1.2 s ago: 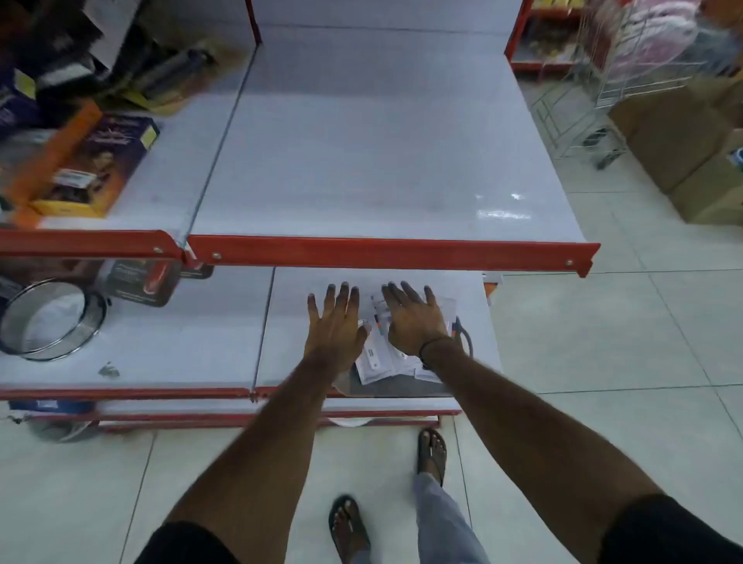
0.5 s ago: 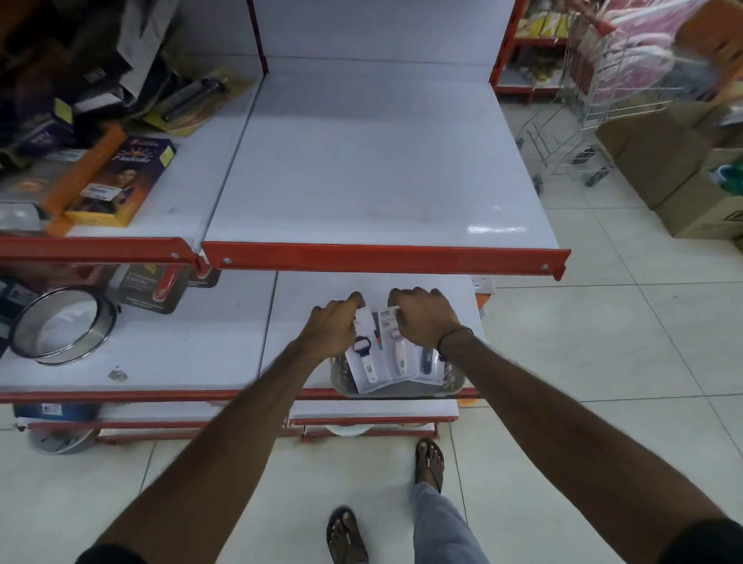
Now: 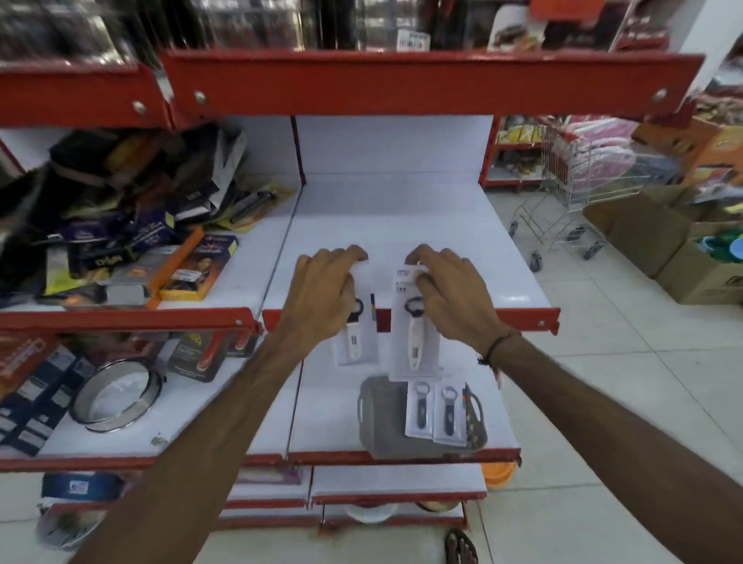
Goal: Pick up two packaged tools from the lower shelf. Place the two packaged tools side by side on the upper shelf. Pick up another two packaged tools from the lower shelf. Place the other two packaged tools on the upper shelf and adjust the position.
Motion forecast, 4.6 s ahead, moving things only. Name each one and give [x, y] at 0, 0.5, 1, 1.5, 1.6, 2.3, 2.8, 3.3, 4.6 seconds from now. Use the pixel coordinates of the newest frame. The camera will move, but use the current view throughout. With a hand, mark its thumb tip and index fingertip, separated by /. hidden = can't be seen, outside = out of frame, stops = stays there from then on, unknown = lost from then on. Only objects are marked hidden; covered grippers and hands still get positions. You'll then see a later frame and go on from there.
packaged white-handled bottle opener: [354, 321] [332, 265] [338, 281] stops
packaged white-handled bottle opener: [414, 326] [386, 260] [381, 273] [382, 282] stops
packaged dark-handled bottle opener: [421, 408] [421, 408] [421, 408] [421, 408] [421, 408] [421, 408] [422, 405] [423, 386] [429, 294]
packaged dark-handled bottle opener: [449, 412] [449, 412] [449, 412] [449, 412] [449, 412] [449, 412] [451, 406] [461, 384] [470, 296]
left hand: [341, 274]/[362, 257] [326, 221]/[342, 219] [332, 244]/[347, 237] [346, 267]/[349, 244] [360, 281]/[365, 258] [427, 396]/[420, 360] [412, 380]/[417, 368] [419, 366]/[428, 343] [417, 250]/[418, 232]
right hand: [422, 274]/[412, 267] [395, 217]/[384, 214] [384, 236]/[376, 235] [392, 251]/[387, 232] [404, 261]/[399, 249] [448, 384]/[454, 356] [455, 372]/[450, 361] [470, 348]/[459, 336] [460, 252]/[457, 238]

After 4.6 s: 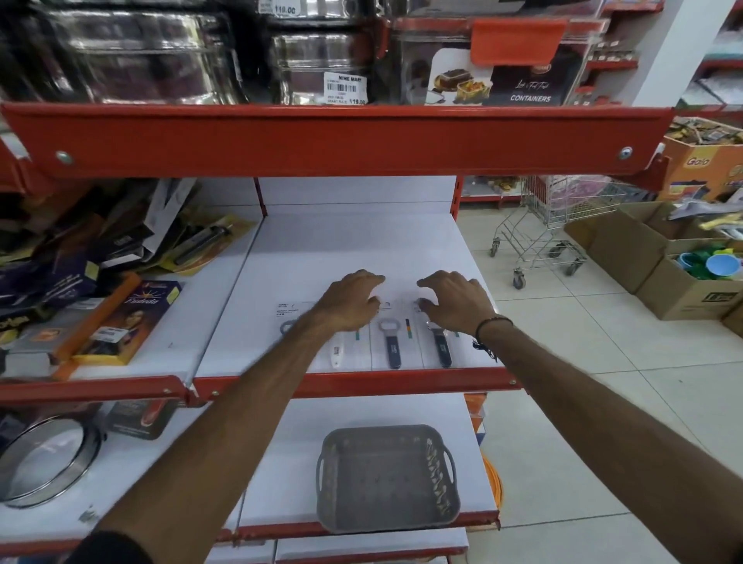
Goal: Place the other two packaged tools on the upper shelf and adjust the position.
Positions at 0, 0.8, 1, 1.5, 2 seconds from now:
packaged white-handled bottle opener: [288, 324] [287, 342] [290, 337] [283, 353] [283, 353]
packaged dark-handled bottle opener: [392, 337] [392, 337] [392, 337] [388, 333] [376, 334]
left hand: [375, 300]/[378, 278] [282, 366]/[293, 314] [291, 364]/[294, 308] [335, 357]/[336, 316] [336, 358]/[334, 319]
right hand: [423, 301]/[421, 283] [339, 372]/[332, 322] [343, 367]/[336, 311] [393, 365]/[382, 320] [384, 362]/[372, 311]

